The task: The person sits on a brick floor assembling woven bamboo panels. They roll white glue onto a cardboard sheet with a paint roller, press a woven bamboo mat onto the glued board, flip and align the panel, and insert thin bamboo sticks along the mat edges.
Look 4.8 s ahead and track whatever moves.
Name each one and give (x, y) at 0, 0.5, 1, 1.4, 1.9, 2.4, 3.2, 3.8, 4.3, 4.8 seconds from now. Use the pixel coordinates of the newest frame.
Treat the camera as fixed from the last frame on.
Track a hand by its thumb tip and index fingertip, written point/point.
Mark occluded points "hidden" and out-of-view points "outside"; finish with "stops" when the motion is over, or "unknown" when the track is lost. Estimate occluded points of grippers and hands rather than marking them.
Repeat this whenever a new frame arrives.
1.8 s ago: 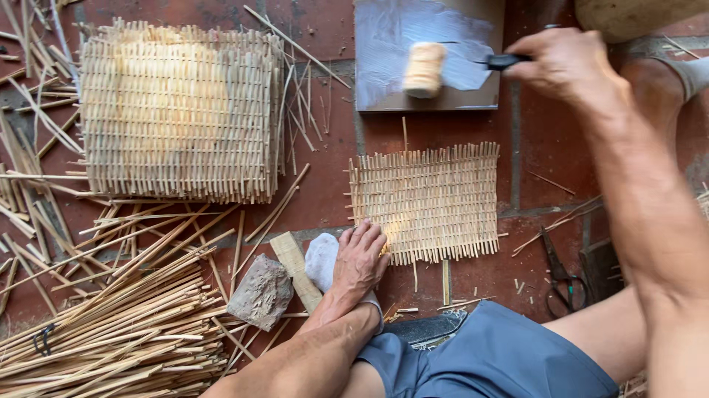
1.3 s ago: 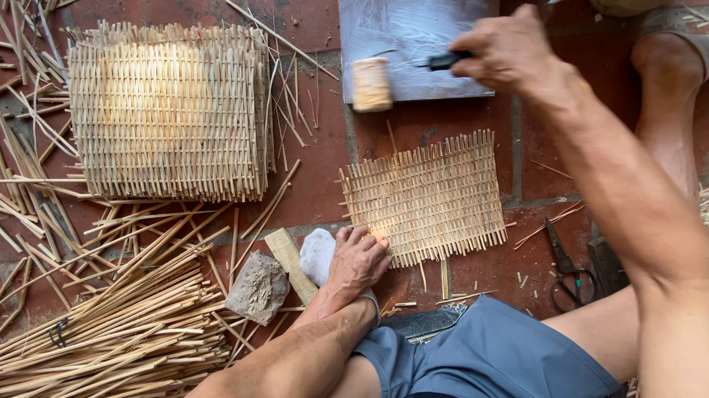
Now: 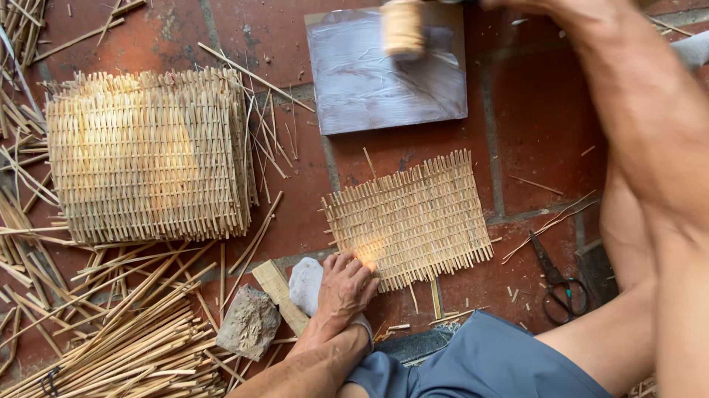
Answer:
paint roller with black handle: hidden (380, 1) (439, 6) (484, 21) (469, 37) (418, 67) (351, 106) (359, 142) outside hidden
left hand: (376, 282)/(373, 266) (378, 280)/(375, 264) (378, 281)/(374, 265) (377, 279)/(373, 265) (376, 277)/(373, 263) (378, 277)/(375, 261) (381, 275)/(373, 266) (379, 273)/(375, 260) (358, 267)/(357, 251) (346, 236)/(330, 213)

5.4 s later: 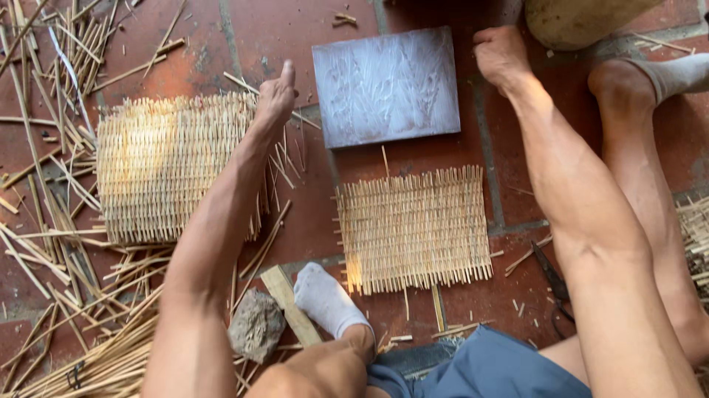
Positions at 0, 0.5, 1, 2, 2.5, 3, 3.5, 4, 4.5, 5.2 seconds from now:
single cardboard sheet: (387, 87) (389, 91) (391, 94) (427, 190) (429, 231) (417, 254) (414, 234) (412, 226) stops
left hand: (290, 52)/(297, 98) (316, 27)/(320, 78) (277, 64)/(298, 59) (298, 214)/(324, 190) (333, 240)/(338, 236) (348, 281)/(349, 259) (345, 258)/(353, 242) (341, 253)/(348, 244) (341, 250)/(356, 235) (341, 255)/(351, 246)
right hand: (471, 36)/(459, 24) (453, 53)/(437, 47) unknown

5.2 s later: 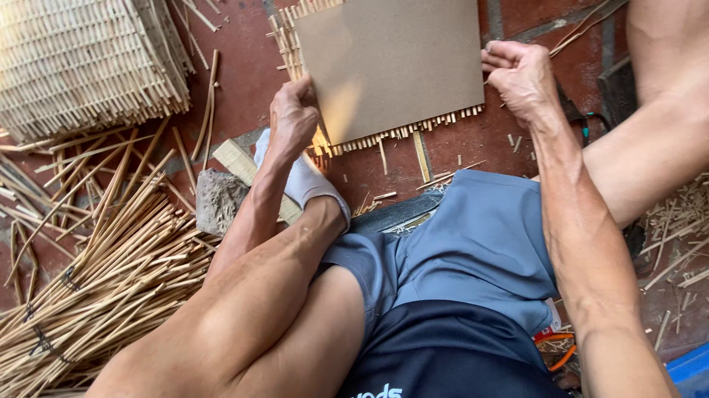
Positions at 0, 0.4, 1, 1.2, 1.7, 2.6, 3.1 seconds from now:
woven bamboo mat: (380, 61) (380, 61) (380, 61) (380, 61) (388, 50) (388, 96) (440, 146)
left hand: (302, 112)/(312, 98) (302, 102)/(311, 88) (373, 107)/(372, 82) (372, 103)/(371, 86) (372, 115)/(373, 83) (170, 27)/(265, 8) (145, 67)/(220, 42)
right hand: (495, 77)/(489, 41) (489, 67)/(479, 40) (500, 52)/(494, 31) (490, 43)/(492, 32) (479, 45)/(479, 41) (521, 234)/(513, 233) (615, 258)/(608, 252)

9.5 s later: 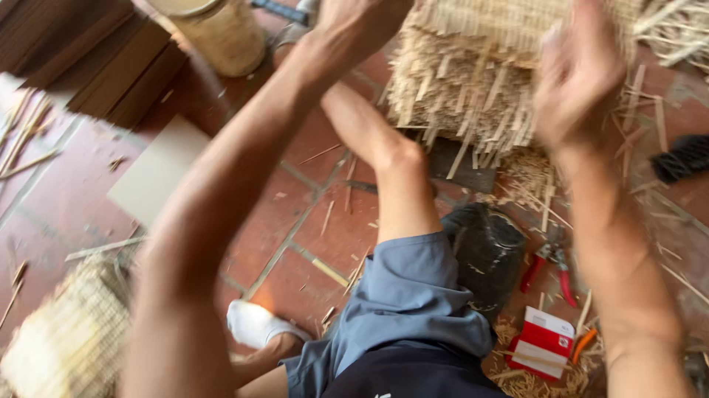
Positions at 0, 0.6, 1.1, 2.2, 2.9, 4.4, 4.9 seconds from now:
right hand: (543, 43)/outside (308, 247)/(300, 231) (311, 228)/(299, 210) (232, 135)/(232, 119) (245, 135)/(239, 134) unknown

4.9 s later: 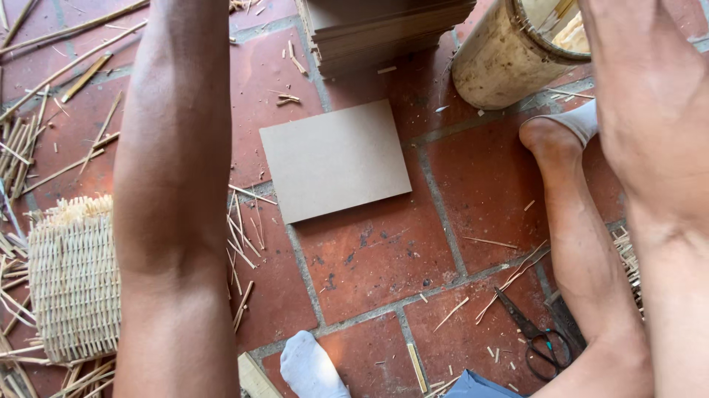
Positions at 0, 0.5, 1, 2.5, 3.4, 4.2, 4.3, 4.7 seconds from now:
thick stack of cardboard sheets: hidden (384, 38) (375, 226) (383, 248) (345, 153) (342, 158) (344, 159) (345, 154)

